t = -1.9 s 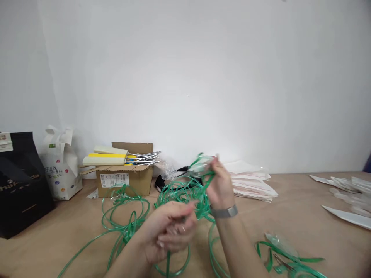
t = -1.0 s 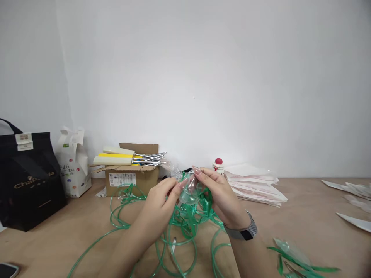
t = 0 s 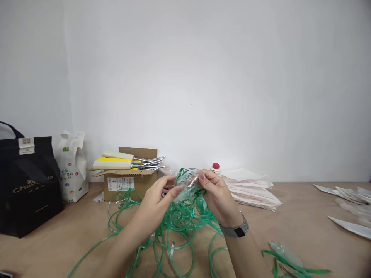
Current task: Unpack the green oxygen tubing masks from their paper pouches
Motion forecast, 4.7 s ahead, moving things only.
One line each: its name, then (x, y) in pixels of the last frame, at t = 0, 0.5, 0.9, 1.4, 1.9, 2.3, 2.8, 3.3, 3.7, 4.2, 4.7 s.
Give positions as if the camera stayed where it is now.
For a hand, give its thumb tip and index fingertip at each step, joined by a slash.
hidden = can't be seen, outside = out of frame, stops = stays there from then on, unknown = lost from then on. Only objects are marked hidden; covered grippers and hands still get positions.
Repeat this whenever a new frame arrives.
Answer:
clear oxygen mask with green strap: (189, 186) (177, 183) (176, 181) (177, 181) (174, 182) (176, 181) (175, 179) (177, 181) (176, 179) stops
small metal nose clip: (193, 181) (178, 174) hidden hidden hidden hidden hidden hidden hidden hidden hidden
left hand: (181, 185)/(181, 183) (175, 186)/(173, 183) (171, 189)/(181, 181) (167, 192)/(183, 183) (167, 191)/(174, 187) (168, 190)/(183, 176) (165, 191)/(186, 174) (167, 192)/(188, 175) (169, 190)/(184, 169) (166, 189)/(185, 175) (167, 191)/(185, 175)
right hand: (198, 173)/(195, 182) (186, 179)/(184, 179) (184, 181)/(182, 179) (186, 186)/(176, 182) (183, 185)/(173, 180) (185, 186)/(179, 181) (186, 185)/(181, 193) (187, 184)/(180, 192) (187, 184)/(178, 184) (184, 184)/(175, 180) (184, 183)/(176, 175)

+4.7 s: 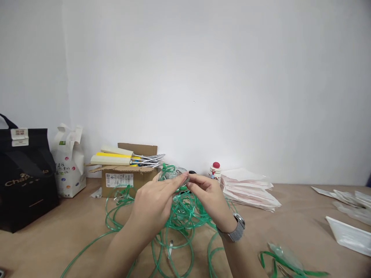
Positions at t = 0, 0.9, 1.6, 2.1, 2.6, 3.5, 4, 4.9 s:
clear oxygen mask with green strap: (177, 177) (180, 184) (185, 185) (185, 185) (185, 185) (193, 188) (193, 188) (183, 189)
left hand: (169, 189)/(188, 174) (182, 196)/(189, 172) (186, 207)/(197, 182) (186, 207)/(201, 181) (184, 205)/(198, 183) (189, 196)/(187, 168) (189, 196)/(180, 166) (175, 175)/(169, 160)
right hand: (187, 182)/(178, 173) (191, 175)/(185, 185) (196, 176)/(185, 179) (194, 175)/(187, 176) (190, 175)/(186, 179) (206, 181)/(195, 184) (206, 177)/(194, 183) (203, 171)/(200, 185)

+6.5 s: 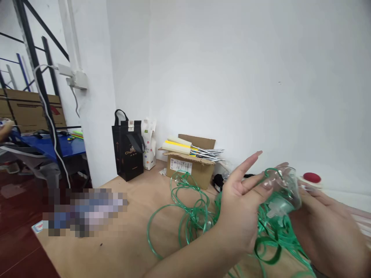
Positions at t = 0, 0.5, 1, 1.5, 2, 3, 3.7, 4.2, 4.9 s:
clear oxygen mask with green strap: (281, 193) (233, 163) (256, 179) (266, 192) (262, 197) (254, 196) (274, 207) (280, 205) (282, 203)
left hand: (283, 180)/(261, 153) (225, 159)/(219, 141) (251, 169)/(243, 153) (265, 173)/(259, 173) (256, 181)/(246, 194) (257, 184)/(237, 194) (267, 187)/(257, 200) (259, 190)/(251, 201) (268, 196)/(256, 210)

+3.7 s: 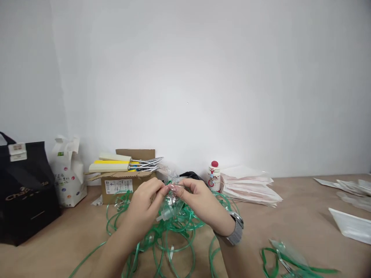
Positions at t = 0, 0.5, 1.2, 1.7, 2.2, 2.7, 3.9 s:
clear oxygen mask with green strap: (170, 202) (176, 197) (179, 194) (180, 200) (187, 184) (187, 179) (198, 181)
left hand: (167, 186)/(163, 200) (165, 190)/(162, 202) (170, 193)/(165, 209) (176, 192)/(168, 204) (177, 193)/(173, 209) (177, 195)/(176, 196) (186, 213)/(179, 232)
right hand: (170, 185)/(172, 197) (178, 175)/(185, 191) (182, 173)/(187, 189) (178, 177)/(182, 194) (189, 168)/(194, 183) (195, 166)/(193, 167) (196, 169)/(204, 171)

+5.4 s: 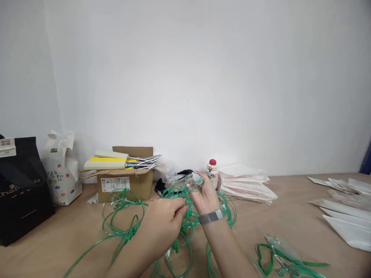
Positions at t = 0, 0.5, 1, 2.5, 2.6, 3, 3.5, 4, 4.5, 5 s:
clear oxygen mask with green strap: (194, 183) (204, 178) (191, 237) (254, 221) (242, 216) stops
oxygen mask with coiled green tubing: hidden hidden hidden (213, 207) (213, 207) (213, 207) (206, 204) (197, 191) (199, 171) (227, 155)
left hand: (186, 204)/(177, 219) (183, 196)/(178, 213) (161, 173)/(162, 180) (153, 176)/(152, 185) unknown
right hand: (194, 170)/(200, 173) (206, 168)/(211, 169) (159, 218)/(156, 209) (251, 203)/(251, 197) (235, 197)/(235, 187) (211, 168)/(213, 170) (190, 195)/(190, 193) (202, 178)/(202, 182) (224, 159)/(220, 160) (256, 154)/(251, 157)

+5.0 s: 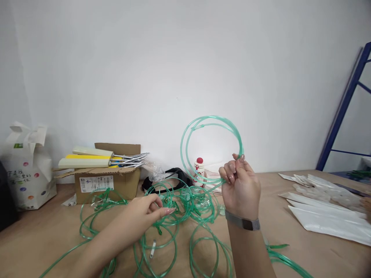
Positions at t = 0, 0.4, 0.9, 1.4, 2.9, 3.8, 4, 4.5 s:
oxygen mask with coiled green tubing: (211, 153) (231, 150) (293, 145) (249, 159) (178, 180) (195, 169) (199, 176) (180, 182)
left hand: (172, 207)/(165, 216) (182, 209)/(177, 221) (182, 194)/(187, 198) (164, 189)/(158, 195) (166, 194)/(167, 202) (193, 215)/(186, 235) (184, 214)/(180, 229) (152, 178)/(149, 193)
right hand: (237, 152)/(232, 156) (261, 154)/(257, 156) (331, 171)/(335, 166) (282, 158)/(278, 157) (180, 169)/(176, 174) (198, 161)/(195, 168) (202, 161)/(200, 166) (186, 166)/(183, 178)

